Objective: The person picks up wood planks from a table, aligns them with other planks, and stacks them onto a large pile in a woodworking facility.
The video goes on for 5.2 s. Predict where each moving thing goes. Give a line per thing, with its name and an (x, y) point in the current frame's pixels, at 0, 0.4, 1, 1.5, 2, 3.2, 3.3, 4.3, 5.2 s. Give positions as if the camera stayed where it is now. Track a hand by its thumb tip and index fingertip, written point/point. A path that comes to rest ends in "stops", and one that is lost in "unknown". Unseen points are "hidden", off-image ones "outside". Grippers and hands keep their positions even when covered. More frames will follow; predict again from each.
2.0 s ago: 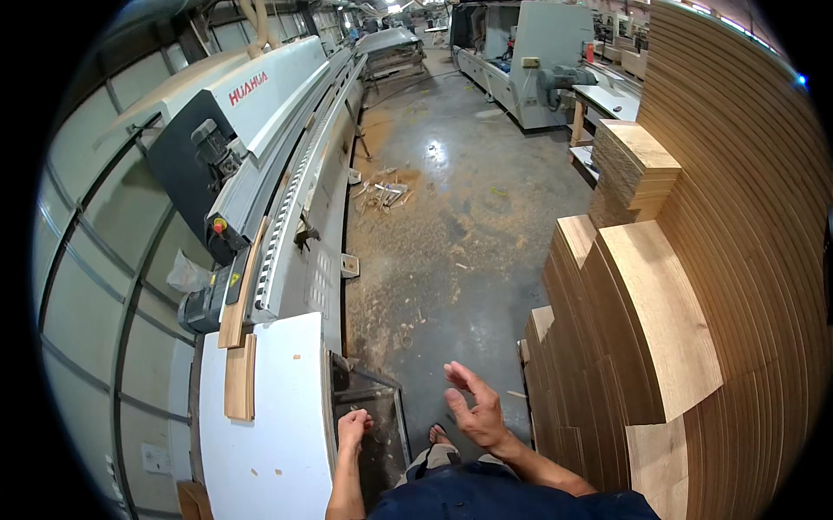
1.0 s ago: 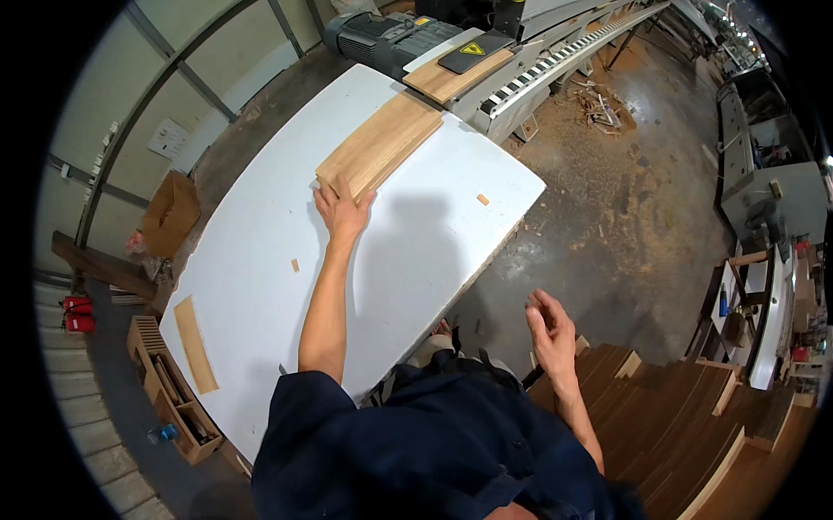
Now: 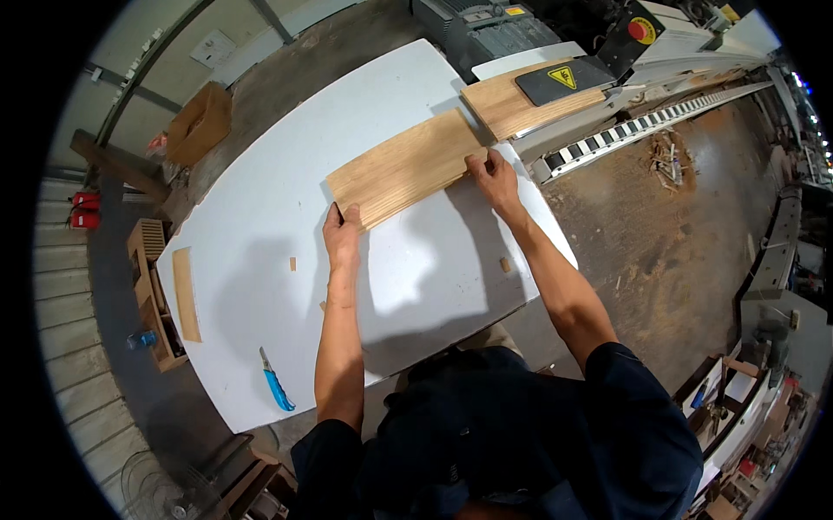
stack of light wood planks: (406, 168) (422, 240) (419, 252) (414, 257) (417, 255) (391, 271) (391, 271) (389, 264) (402, 253)
light wood plank: (523, 99) (523, 99) (523, 99) (523, 99) (523, 99) (523, 99) (523, 99) (523, 99) (393, 167)
left hand: (356, 205)/(354, 199) (350, 285)/(345, 276) (353, 278)/(350, 271) (350, 278)/(313, 259) (401, 273)/(366, 237) (372, 265)/(350, 242) (373, 265)/(351, 242) (324, 298)/(317, 293) (349, 193)/(330, 191)
right hand: (470, 158)/(477, 153) (477, 249)/(485, 223) (494, 189)/(500, 172) (426, 244)/(436, 209) (492, 187)/(508, 161) (448, 206)/(466, 176) (446, 203)/(464, 175) (466, 238)/(467, 229) (462, 164)/(463, 157)

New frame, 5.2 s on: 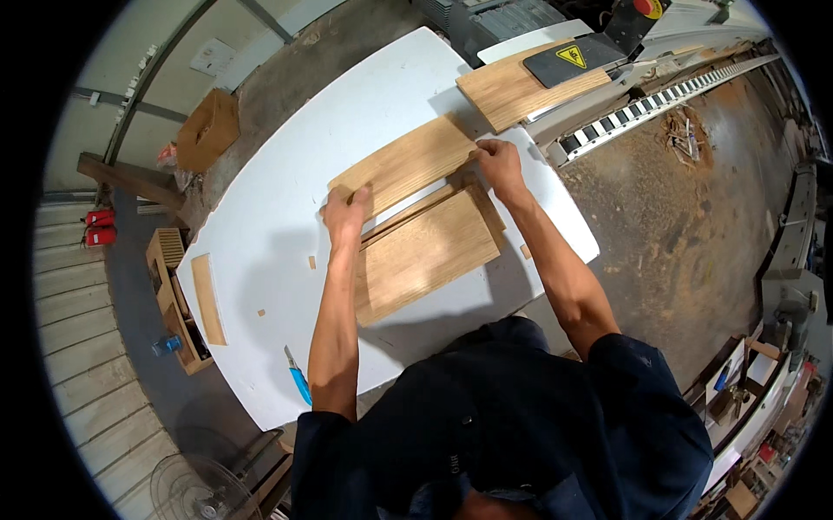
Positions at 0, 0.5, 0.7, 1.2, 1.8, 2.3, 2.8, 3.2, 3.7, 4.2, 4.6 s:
light wood plank: (404, 164) (416, 250) (424, 255) (420, 248) hidden hidden hidden hidden hidden hidden hidden
light wood plank: (527, 84) (527, 84) (527, 84) (520, 91) (420, 268) (416, 258) (422, 266) (422, 266) hidden hidden hidden
light wood plank: hidden hidden hidden hidden (560, 89) (560, 89) (538, 85) (492, 184) (402, 264) (413, 273) (410, 273)
left hand: (362, 192)/(343, 190) (378, 300)/(345, 284) (398, 286)/(368, 261) (408, 280)/(372, 254) (358, 288)/(346, 267) (383, 272)/(351, 251) (383, 266)/(349, 246) (424, 263)/(382, 226) (431, 284)/(391, 224) (414, 304)/(409, 249) (362, 287)/(339, 275)
right hand: (474, 154)/(474, 147) (483, 256)/(485, 236) (407, 283)/(405, 237) (516, 107)/(508, 113) (403, 311)/(400, 317) (397, 250)/(406, 200) (519, 101)/(511, 113) (481, 214)/(482, 218) (412, 324)/(410, 324) (393, 264)/(399, 212) (497, 174)/(508, 179)

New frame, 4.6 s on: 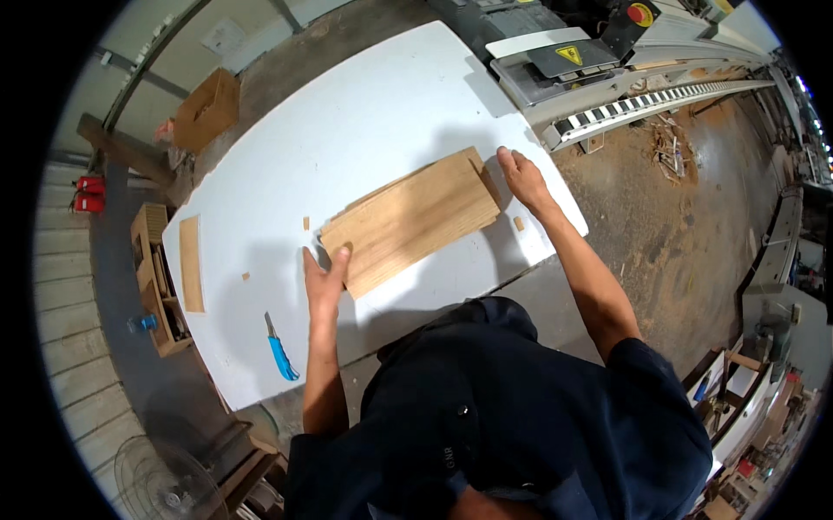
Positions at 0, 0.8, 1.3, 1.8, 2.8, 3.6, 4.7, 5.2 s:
stack of light wood planks: (410, 218) (416, 201) (420, 225) (424, 230) (421, 234) (532, 386) (653, 483) outside
left hand: (354, 249)/(330, 238) (376, 253)/(345, 221) (381, 282)/(338, 239) (378, 285)/(337, 244) (363, 292)/(341, 235) (533, 356)/(541, 341) (724, 455)/(710, 453) outside
right hand: (494, 151)/(503, 161) (477, 214)/(486, 167) (479, 247)/(492, 174) (486, 246)/(490, 181) (491, 265)/(501, 193) (547, 451)/(556, 433) outside outside

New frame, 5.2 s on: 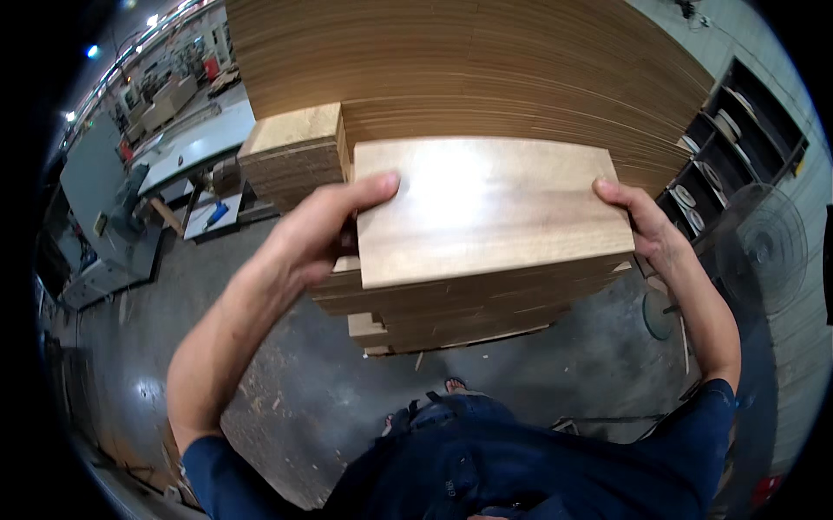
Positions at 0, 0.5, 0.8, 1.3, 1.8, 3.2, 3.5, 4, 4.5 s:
stack of light wood planks: (492, 212) (471, 169) (473, 169) (464, 162) (450, 162) (461, 154) (466, 154) (466, 156) (452, 154)
left hand: (393, 186)/(388, 196) (397, 127)/(385, 152) (413, 122)/(374, 116) (529, 202)/(496, 142) (513, 199)/(480, 138) (449, 203)/(367, 177) (446, 207)/(368, 179) (444, 214)/(349, 193) (382, 214)/(292, 224)
right hand: (597, 183)/(570, 192) (560, 136)/(539, 156) (561, 134)/(541, 152) (555, 127)/(536, 147) (541, 117)/(516, 141) (593, 191)/(558, 128) (595, 185)/(557, 117) (589, 180)/(555, 116) (591, 172)/(544, 122)

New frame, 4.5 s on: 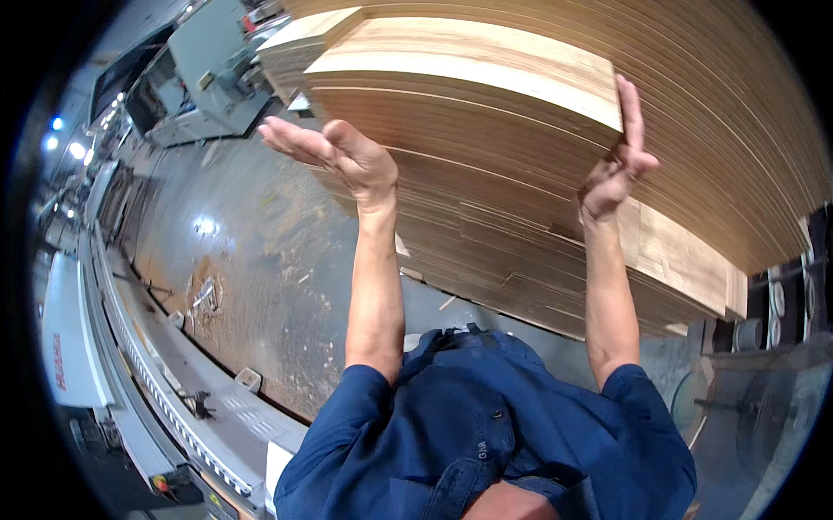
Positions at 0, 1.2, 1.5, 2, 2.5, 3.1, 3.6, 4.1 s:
light wood plank: hidden outside outside outside outside (298, 458) (335, 424) (338, 505)
left hand: (346, 125)/(272, 119) (468, 207)/(416, 166) (341, 372)/(304, 380) outside outside (377, 413)/(302, 380) (396, 404)/(341, 367) (420, 478)/(393, 488)
right hand: (658, 166)/(621, 80) (651, 204)/(683, 159) (462, 302)/(456, 222) (378, 389)/(358, 373) (362, 459)/(348, 445) (419, 356)/(406, 339) (433, 347)/(415, 333) (370, 459)/(358, 464)

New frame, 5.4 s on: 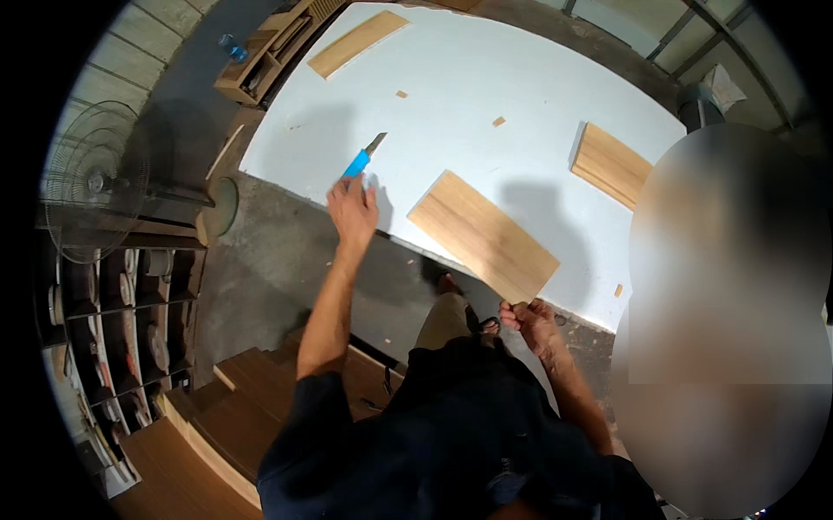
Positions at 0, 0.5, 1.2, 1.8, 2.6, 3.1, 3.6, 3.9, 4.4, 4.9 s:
light wood plank: (484, 238) (475, 239) (467, 241) (467, 241) (467, 241) (467, 241) (467, 241) (467, 241) (458, 249) (460, 246)
blue utility knife: (361, 160) (365, 233) (510, 333) (506, 334) (486, 319) (456, 295) (414, 262) (394, 243) (381, 250) (483, 324)
left hand: (371, 190)/(362, 178) (373, 231)/(365, 224) (517, 331)/(499, 314) (515, 324)/(497, 307) (494, 307)/(475, 290) (465, 285)/(446, 269) (424, 253)/(406, 237) (403, 235)/(387, 220) (386, 252)/(379, 238) (485, 319)/(492, 301)
right hand: (515, 310)/(510, 302) (524, 263)/(527, 226) (468, 245)/(464, 207) (467, 246)/(462, 206) unknown

